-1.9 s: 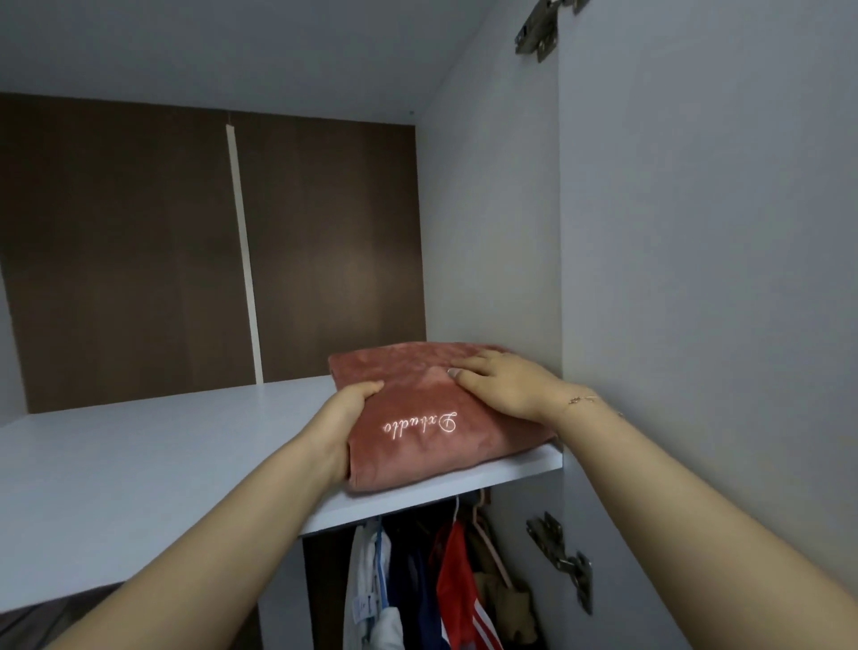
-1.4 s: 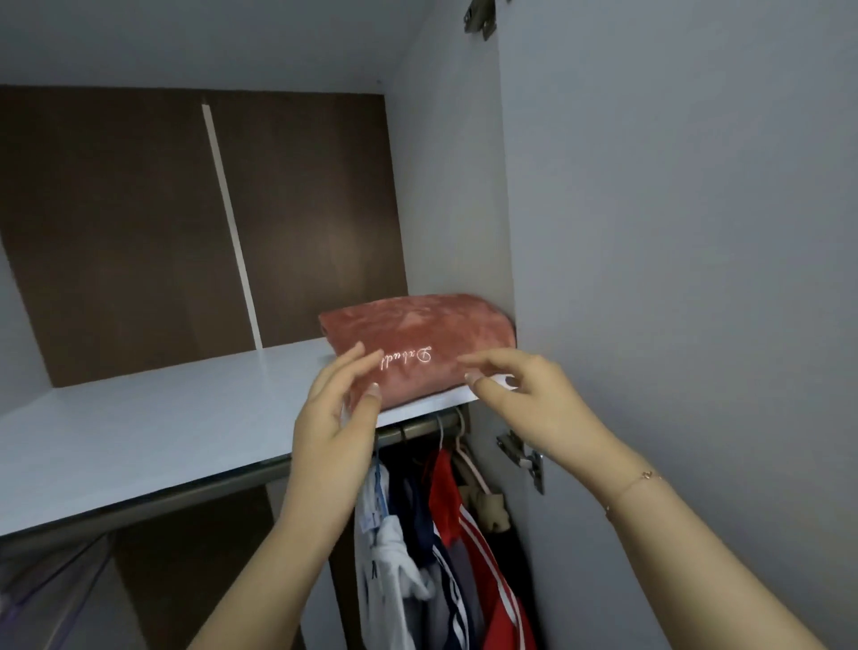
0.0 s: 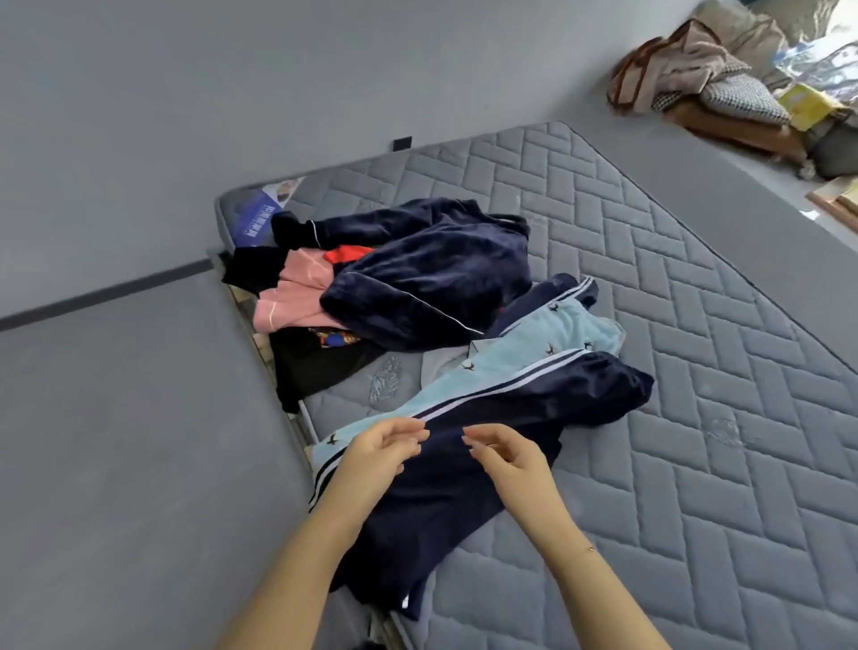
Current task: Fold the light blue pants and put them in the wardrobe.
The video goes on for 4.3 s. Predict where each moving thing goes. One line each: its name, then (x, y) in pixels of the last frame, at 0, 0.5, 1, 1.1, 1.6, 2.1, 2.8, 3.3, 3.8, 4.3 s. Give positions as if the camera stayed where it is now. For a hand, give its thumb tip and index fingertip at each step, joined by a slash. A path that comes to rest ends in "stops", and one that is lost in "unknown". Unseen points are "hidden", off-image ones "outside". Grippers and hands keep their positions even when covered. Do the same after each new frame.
light blue patterned fleece pants: (503, 357) (503, 357) (503, 357) (503, 357) (503, 357) (495, 398) (336, 489) (327, 497) (354, 459) (350, 476)
navy track garment with white stripes: (463, 456) (463, 456) (507, 481) (505, 480) (529, 501) (539, 507) (515, 500) (491, 408) (465, 376) (476, 375)
left hand: (413, 444)/(428, 424) (450, 451)/(427, 410) (495, 486)/(489, 486) (519, 491)/(514, 492) (494, 497)/(489, 455) (512, 448)/(470, 416) (302, 538)/(283, 529) (303, 543)/(270, 538) (355, 474)/(358, 473) (389, 563)/(393, 546)
right hand: (475, 447)/(460, 435) (483, 437)/(483, 414) (512, 478)/(525, 423) (515, 476)/(516, 420) (535, 457)/(518, 435) (517, 396)/(507, 398) (483, 540)/(467, 467) (472, 360)/(458, 353) (439, 359)/(424, 339) (405, 465)/(390, 455)

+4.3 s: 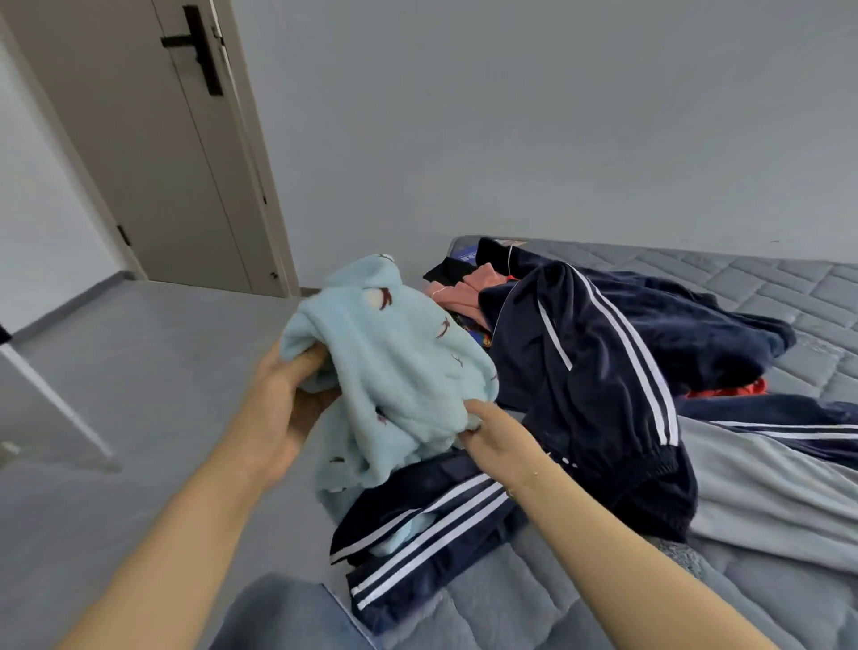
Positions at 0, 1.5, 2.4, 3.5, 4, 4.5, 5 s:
light blue patterned fleece pants: (391, 375) (492, 551) (589, 495) (591, 513) (507, 471) (547, 465) (553, 506)
left hand: (335, 336)/(350, 321) (550, 478)/(514, 435) (624, 482)/(624, 436) (409, 479)/(373, 465) (266, 424)/(279, 416) (325, 474)/(329, 476) (325, 442)/(339, 444)
right hand: (449, 403)/(441, 389) (679, 573)/(670, 548) (831, 552)/(850, 516) (507, 484)/(486, 456) (477, 400)/(480, 399) (423, 463)/(433, 438) (436, 568)/(408, 531)

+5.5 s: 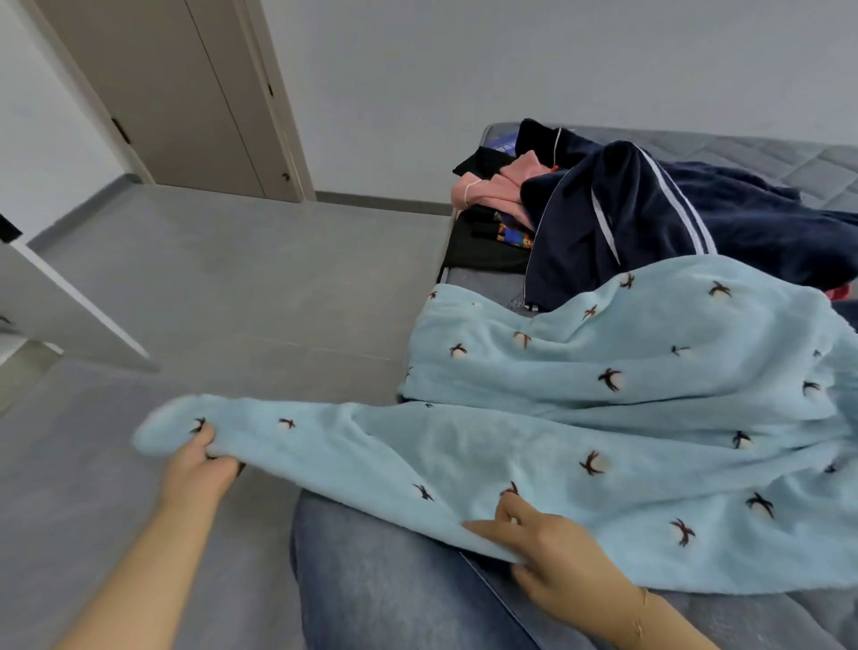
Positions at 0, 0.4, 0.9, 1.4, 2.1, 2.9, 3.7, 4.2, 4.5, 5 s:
light blue patterned fleece pants: (590, 429) (575, 438) (594, 441) (589, 440) (655, 470) (629, 434) (645, 500) (671, 517) (676, 537) (608, 519)
left hand: (224, 419)/(226, 408) (173, 405)/(187, 384) (280, 426)/(265, 401) (682, 567)/(671, 512) outside/(760, 635) (568, 332)/(550, 322) (603, 548)/(645, 520) (668, 615)/(663, 578) (717, 534)/(672, 529) (534, 466)/(537, 440)
right hand: (521, 547)/(455, 511) (514, 556)/(442, 522) (577, 557)/(555, 550) outside outside (768, 327)/(762, 310) outside outside outside (774, 531)/(779, 483)

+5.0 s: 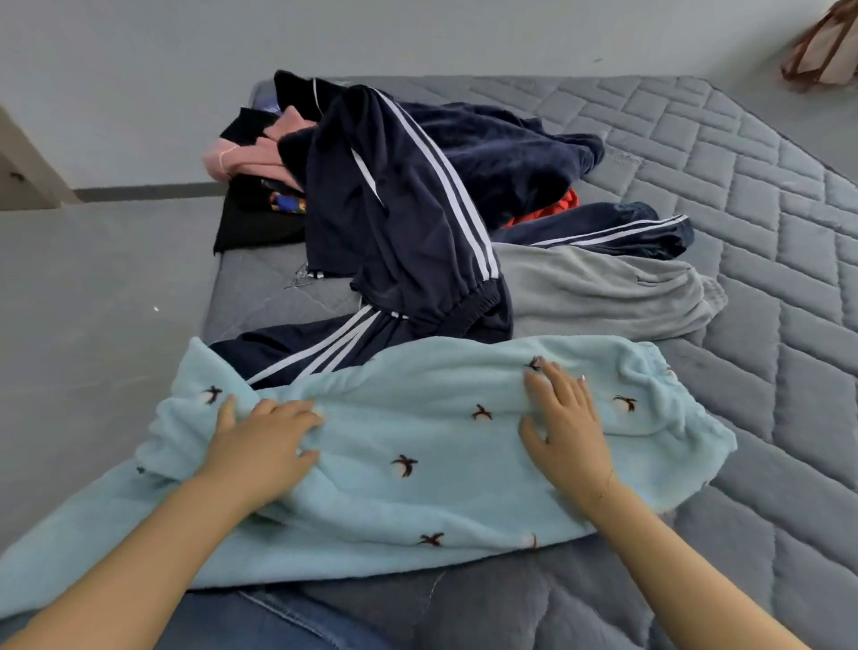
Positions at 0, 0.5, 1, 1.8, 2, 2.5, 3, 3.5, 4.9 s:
light blue patterned fleece pants: (389, 462) (339, 456) (235, 460) (169, 486) (208, 480) (228, 479) (214, 482) (270, 470) (352, 459)
left hand: (319, 438)/(326, 409) (102, 414)/(108, 415) (18, 425)/(52, 444) outside outside outside outside outside (415, 403)/(404, 425)
right hand: (525, 418)/(525, 377) (182, 407)/(214, 411) (80, 540)/(36, 557) (116, 578)/(57, 538) (109, 596)/(65, 553) (92, 627)/(53, 608) (99, 591)/(80, 581) (173, 530)/(141, 537) (466, 370)/(461, 365)

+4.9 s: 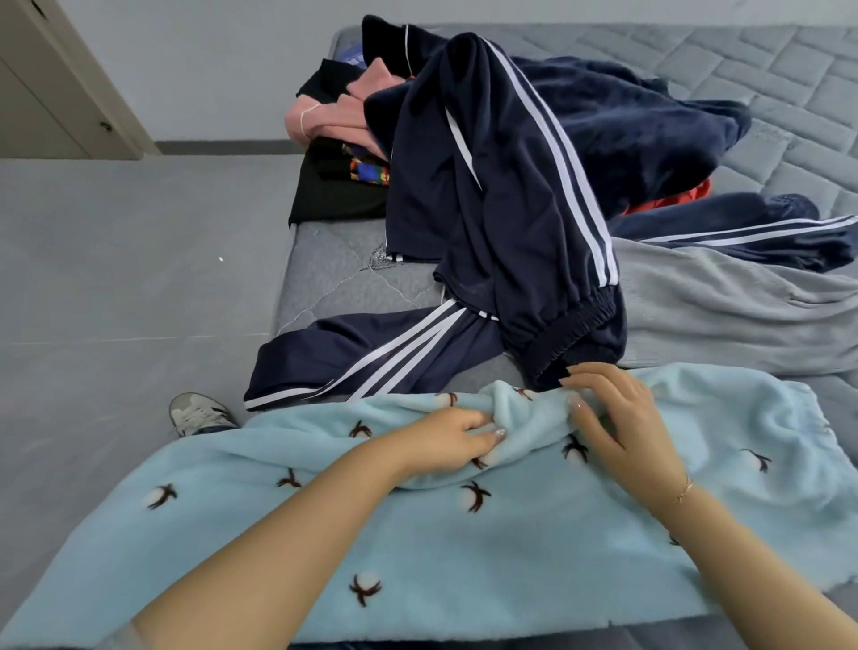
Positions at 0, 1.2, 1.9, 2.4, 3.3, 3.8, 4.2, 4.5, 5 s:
light blue patterned fleece pants: (449, 509) (530, 507) (524, 530) (586, 496) (565, 608) (382, 508) (253, 482) (227, 476) (243, 480)
left hand: (506, 428)/(493, 454) (526, 416)/(523, 409) (550, 503)/(539, 429) (553, 402)/(576, 380) (385, 334)/(451, 357) (294, 408)/(293, 391) (59, 422)/(72, 417) (28, 405)/(32, 396) (60, 461)/(94, 498)
right hand: (572, 398)/(561, 388) (781, 460)/(834, 448) (765, 500)/(765, 497) (734, 447)/(718, 444) (631, 373)/(562, 366) (508, 429)/(496, 380) (340, 428)/(340, 357) (317, 421)/(321, 352) (287, 422)/(280, 365)

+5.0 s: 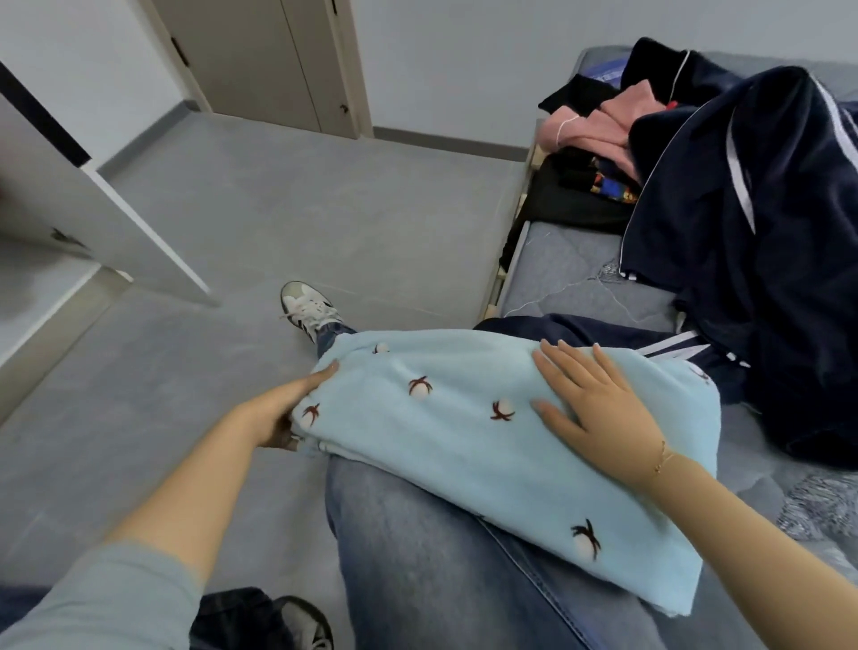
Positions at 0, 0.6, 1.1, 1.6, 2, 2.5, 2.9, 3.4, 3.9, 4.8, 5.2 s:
light blue patterned fleece pants: (509, 436) (548, 434) (633, 458) (637, 475) (619, 471) (678, 450) (726, 457) (739, 450) (773, 454) (738, 437) (718, 430)
left hand: (345, 368)/(342, 405) (467, 322)/(440, 232) (710, 481)/(741, 428) (680, 381)/(632, 333) (671, 343)/(616, 359) (620, 312)/(606, 356) (614, 396)/(609, 439) (718, 612)/(645, 567) (598, 512)/(601, 537) (666, 334)/(646, 331) (810, 467)/(777, 398)
right hand: (537, 399)/(534, 346) (655, 364)/(608, 371) (806, 386)/(703, 389) (728, 420)/(708, 397) (785, 529)/(731, 521) (824, 392)/(797, 375) outside (850, 535)/outside outside (853, 391)/outside (838, 409)/(838, 398)

